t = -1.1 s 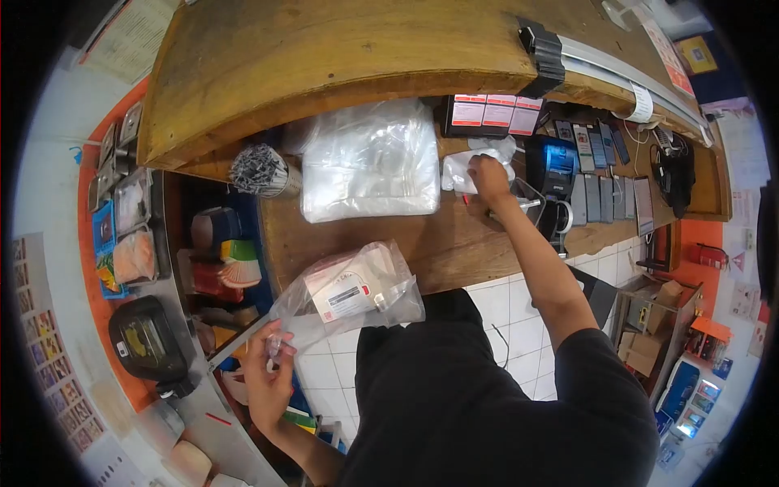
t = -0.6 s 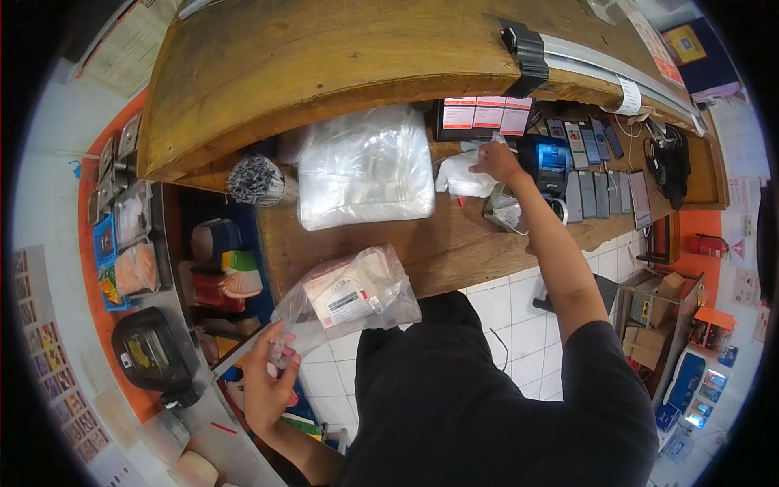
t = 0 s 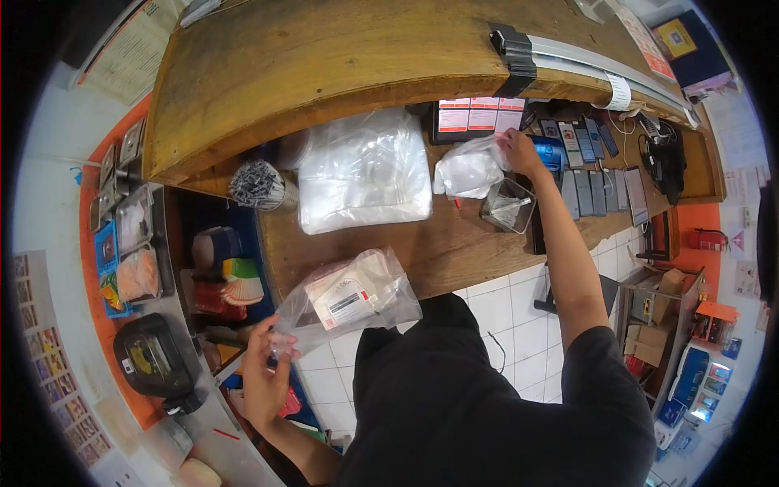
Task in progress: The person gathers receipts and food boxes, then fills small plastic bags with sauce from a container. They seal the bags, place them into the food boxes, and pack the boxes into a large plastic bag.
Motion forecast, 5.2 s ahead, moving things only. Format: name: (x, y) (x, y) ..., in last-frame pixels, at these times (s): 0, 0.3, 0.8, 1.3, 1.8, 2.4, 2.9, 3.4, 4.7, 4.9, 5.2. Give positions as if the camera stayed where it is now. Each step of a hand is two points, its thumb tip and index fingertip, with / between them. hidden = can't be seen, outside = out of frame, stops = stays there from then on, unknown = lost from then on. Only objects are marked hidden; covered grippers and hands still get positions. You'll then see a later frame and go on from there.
clear plastic bag with food box: (349, 295) (346, 296) (335, 298) (320, 321) (346, 289) (361, 290) (374, 273) (390, 276) (366, 285) stops
left hand: (289, 354)/(279, 322) (287, 351)/(283, 319) (293, 349)/(264, 305) (275, 356)/(262, 324) (341, 312)/(309, 280) (375, 293)/(359, 268) (362, 275)/(359, 265) (375, 290)/(372, 273) (364, 301)/(360, 289) (360, 307)/(358, 292) (352, 305)/(353, 294)
right hand: (500, 144)/(503, 138) (509, 144)/(504, 139) (337, 298)/(350, 284) (383, 334)/(387, 316) (359, 317)/(340, 274) (377, 314)/(366, 292) (506, 214)/(504, 213) (517, 205)/(515, 205) (378, 298)/(373, 290) (377, 303)/(375, 299) (380, 301)/(380, 296)

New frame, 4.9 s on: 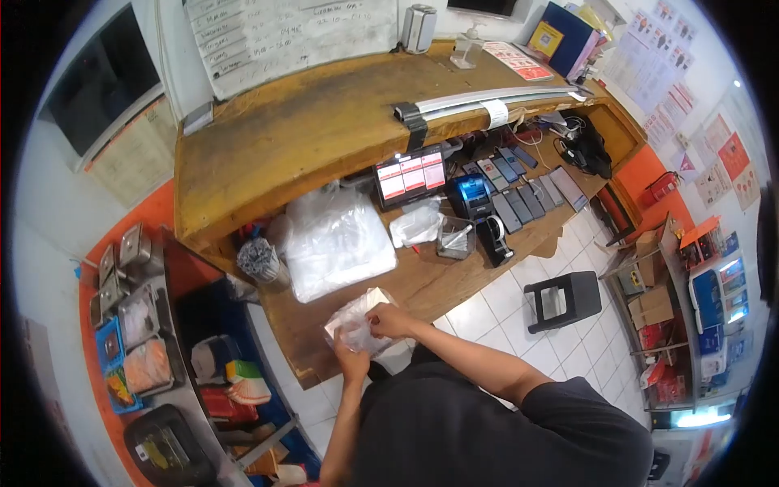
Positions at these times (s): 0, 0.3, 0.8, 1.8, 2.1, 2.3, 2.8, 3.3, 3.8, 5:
white paper receipt: (495, 113) (495, 113) (495, 113) (495, 113) (495, 113) (495, 113) (498, 132) (519, 271) (512, 279) (388, 336)
left hand: (360, 337)/(355, 325) (353, 338)/(351, 329) (367, 333)/(359, 325) (366, 328)/(361, 325) (358, 329)/(349, 322) (353, 325)/(345, 323) (472, 254)/(465, 253) (515, 268)/(511, 267) (512, 271)/(508, 268) (370, 344)/(363, 341)
right hand: (373, 331)/(371, 330) (375, 329)/(374, 325) (384, 328)/(382, 329) (374, 330)/(374, 326) (380, 332)/(379, 329) (424, 271)/(423, 269) (504, 146)/(499, 141) (522, 268)/(519, 266) (511, 256)/(510, 261) (411, 318)/(409, 313)

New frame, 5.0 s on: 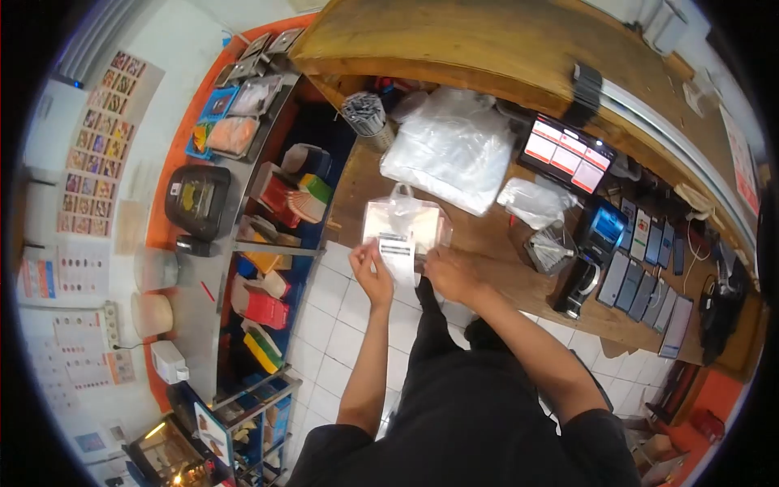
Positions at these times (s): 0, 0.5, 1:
clear plastic bag with food box: (408, 226) (400, 229) outside
white paper receipt: (397, 259) (382, 248) outside
left hand: (379, 251)/(379, 244) (359, 227)/(355, 215) (331, 286)/(328, 276)
right hand: (429, 267)/(436, 262) (380, 224)/(395, 218) unknown

